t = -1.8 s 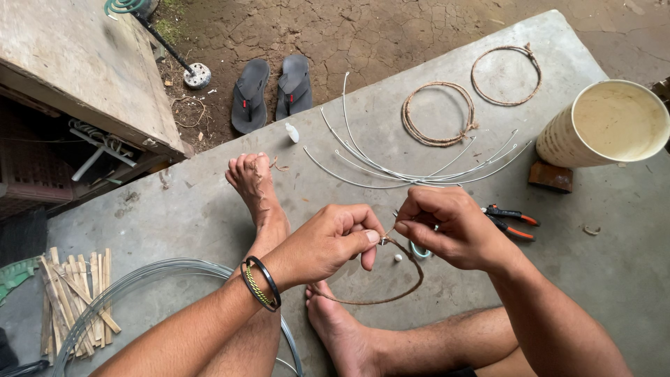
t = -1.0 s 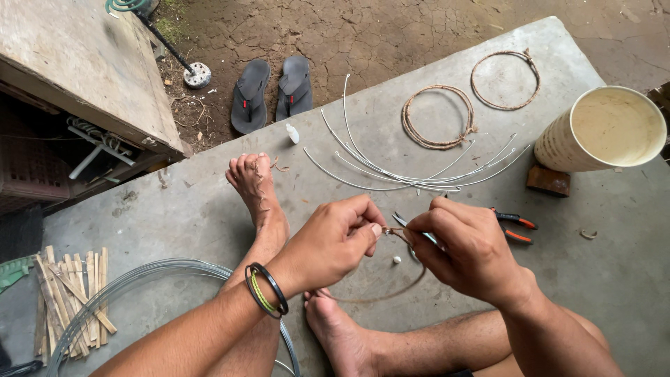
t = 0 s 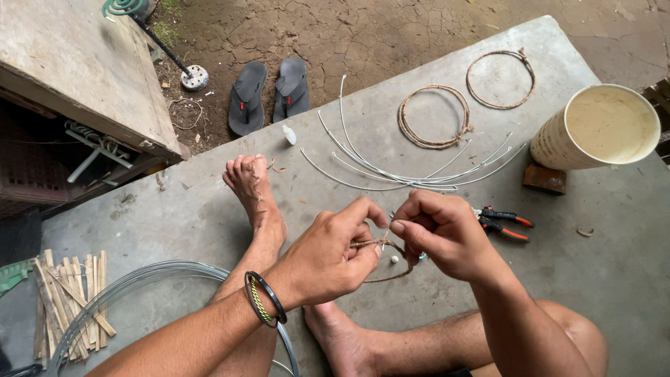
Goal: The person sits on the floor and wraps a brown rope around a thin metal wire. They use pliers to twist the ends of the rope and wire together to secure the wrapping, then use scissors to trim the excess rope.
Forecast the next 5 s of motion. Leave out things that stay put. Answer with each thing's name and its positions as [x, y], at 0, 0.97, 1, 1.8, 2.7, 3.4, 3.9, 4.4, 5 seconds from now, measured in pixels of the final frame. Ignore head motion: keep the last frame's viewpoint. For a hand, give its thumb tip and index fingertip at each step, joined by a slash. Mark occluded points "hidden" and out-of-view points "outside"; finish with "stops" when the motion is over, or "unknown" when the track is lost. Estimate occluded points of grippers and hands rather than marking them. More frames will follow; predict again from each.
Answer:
rope-wrapped wire ring: [382, 260] [367, 270] [368, 269] [381, 205] [380, 183] [341, 151] [331, 147] [346, 150] [350, 170]
orange and black wire cutters: [496, 221] [496, 221] [496, 221] [496, 221] [496, 221] [490, 216] [479, 221] [483, 231] [483, 231]
gray metal pliers: [434, 209] [434, 209] [434, 209] [434, 209] [434, 209] [434, 209] [434, 209] [424, 223] [439, 205]
left hand: [372, 249]/[376, 232] [372, 238]/[376, 241] [372, 239]/[375, 241] [366, 206]/[365, 209] [367, 201]/[377, 204] [354, 193]/[362, 189] [350, 189]/[354, 185] [361, 193]/[369, 188] [360, 191]/[368, 192]
right hand: [397, 227]/[400, 231] [373, 229]/[376, 235] [373, 229]/[376, 235] [366, 244]/[387, 205] [442, 219]/[445, 202] [487, 226]/[488, 224] [476, 232]/[493, 218] [426, 220]/[448, 213] [440, 209]/[450, 215]

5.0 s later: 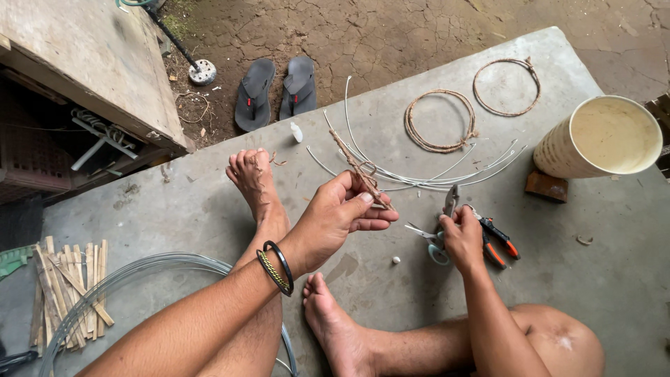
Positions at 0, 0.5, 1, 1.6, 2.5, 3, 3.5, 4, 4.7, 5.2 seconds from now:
rope-wrapped wire ring: [360, 171] [360, 163] [364, 161] [376, 155] [389, 151] [395, 152] [400, 152] [452, 227] [385, 157] [378, 151]
gray metal pliers: [450, 207] [465, 223] [412, 254] [394, 249] [396, 249] [396, 250] [397, 251] [401, 250] [386, 243] [388, 245]
left hand: [369, 192]/[376, 194] [374, 195]/[377, 198] [382, 204]/[383, 204] [383, 215]/[377, 210] [381, 215]/[380, 211] [383, 213]/[379, 210] [382, 212]/[378, 211] [384, 205]/[379, 205] [369, 197]/[371, 197] [373, 202]/[369, 202]
right hand: [443, 216]/[452, 222] [454, 233]/[459, 227] [402, 272]/[389, 246] [390, 269]/[376, 244] [389, 258]/[378, 259] [388, 257]/[375, 253] [389, 256]/[377, 256] [391, 255]/[376, 252] [381, 253]/[365, 234] [381, 254]/[368, 240]

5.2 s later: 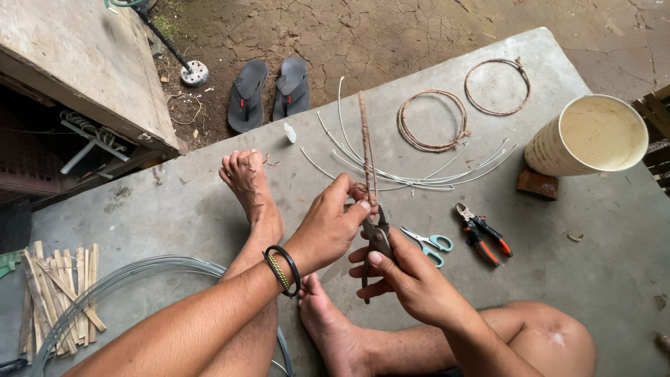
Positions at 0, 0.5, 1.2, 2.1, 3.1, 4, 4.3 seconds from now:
rope-wrapped wire ring: [368, 150] [378, 151] [374, 176] [366, 193] [367, 214] [414, 172] [417, 167]
gray metal pliers: [377, 246] [379, 242] [406, 212] [421, 213] [437, 225] [463, 235] [453, 237]
left hand: [365, 201]/[361, 201] [368, 200]/[365, 199] [373, 202]/[377, 208] [375, 211]/[367, 210] [369, 248]/[371, 234] [389, 228]/[372, 236] [381, 211]/[382, 228]
right hand: [373, 253]/[360, 239] [377, 250]/[366, 228] [381, 221]/[387, 213] [404, 213]/[401, 223] [405, 239]/[409, 237] [419, 231]/[429, 230] [410, 229]/[425, 229]

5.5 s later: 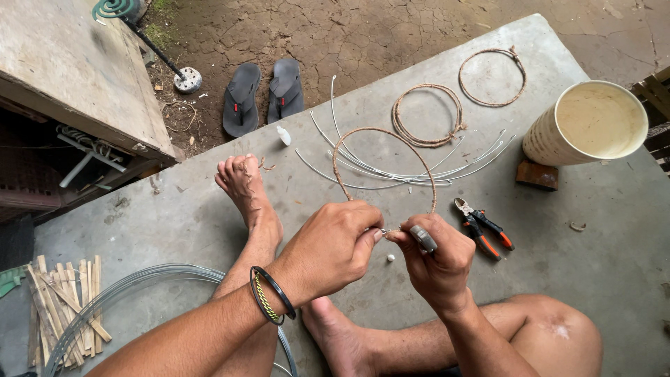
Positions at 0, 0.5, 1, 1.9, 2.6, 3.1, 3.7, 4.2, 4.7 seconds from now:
rope-wrapped wire ring: [384, 180] [367, 169] [360, 152] [361, 150] [360, 151] [365, 146] [368, 139] [364, 146] [364, 149]
gray metal pliers: [423, 240] [441, 237] [378, 244] [381, 230] stops
left hand: [377, 232]/[376, 231] [368, 222]/[370, 219] [359, 218]/[359, 214] [357, 223]/[359, 219] [357, 227]/[359, 223] [365, 231]/[362, 223] [361, 222]/[361, 219] [357, 225]/[359, 219] [357, 225]/[356, 220]
right hand: [388, 230]/[406, 226] [415, 227]/[424, 215] [374, 259]/[368, 242] [380, 251]/[381, 235] [371, 246]/[375, 239] [370, 246]/[373, 241] [375, 241]/[383, 237] [368, 240]/[379, 245] [366, 242]/[377, 243]

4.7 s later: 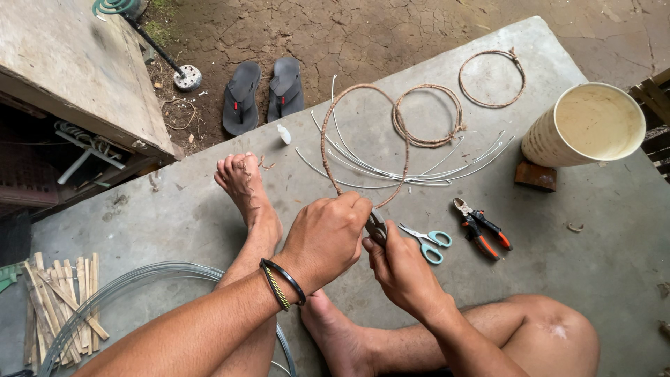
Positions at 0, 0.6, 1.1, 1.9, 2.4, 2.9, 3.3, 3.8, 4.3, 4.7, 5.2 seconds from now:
rope-wrapped wire ring: [364, 149] [358, 169] [376, 188] [388, 229] [391, 254] [418, 210] [430, 213] [429, 218] [401, 169] [387, 157] [409, 221]
gray metal pliers: [377, 230] [404, 234] [450, 234] stops
left hand: [357, 226]/[356, 220] [363, 214]/[362, 214] [374, 227]/[373, 228] [381, 233]/[380, 219] [380, 235]/[375, 228] [390, 216]/[390, 212] [385, 219]/[391, 214] [387, 224]/[385, 220] [354, 182]/[353, 182] [336, 176]/[334, 176] [364, 217]/[364, 216]
right hand: [366, 242]/[377, 244] [400, 247]/[412, 241] [421, 225]/[434, 206] [407, 237]/[402, 232] [404, 237]/[395, 236] [398, 251]/[395, 238] [394, 253]/[392, 254] [400, 252]/[390, 254] [403, 260]/[394, 206] [423, 225]/[409, 201] [441, 220]/[443, 171]

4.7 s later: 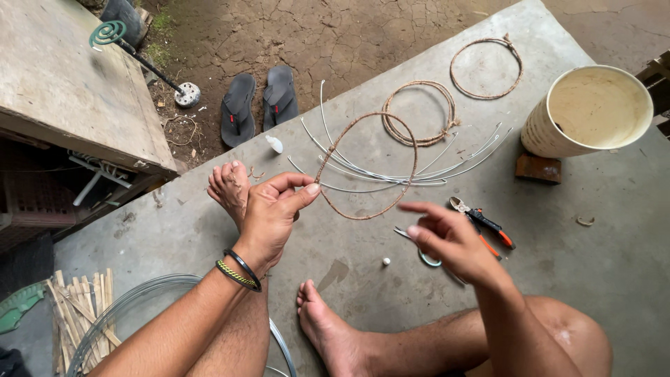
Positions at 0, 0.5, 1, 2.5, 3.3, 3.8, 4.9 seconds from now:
rope-wrapped wire ring: [367, 165] [395, 229] [402, 268] [404, 281] [387, 278] [389, 263] [380, 268]
left hand: [317, 188]/[316, 187] [349, 226]/[350, 225] [365, 240]/[365, 241] [379, 236]/[379, 242] [378, 235]/[371, 235] [384, 244]/[379, 235] [389, 251]/[382, 254]
right hand: [409, 232]/[397, 207] [424, 228]/[424, 177] [406, 231]/[397, 218] [403, 242]/[395, 233] [399, 241]/[394, 234] [401, 239]/[394, 232] [396, 245]/[396, 233]

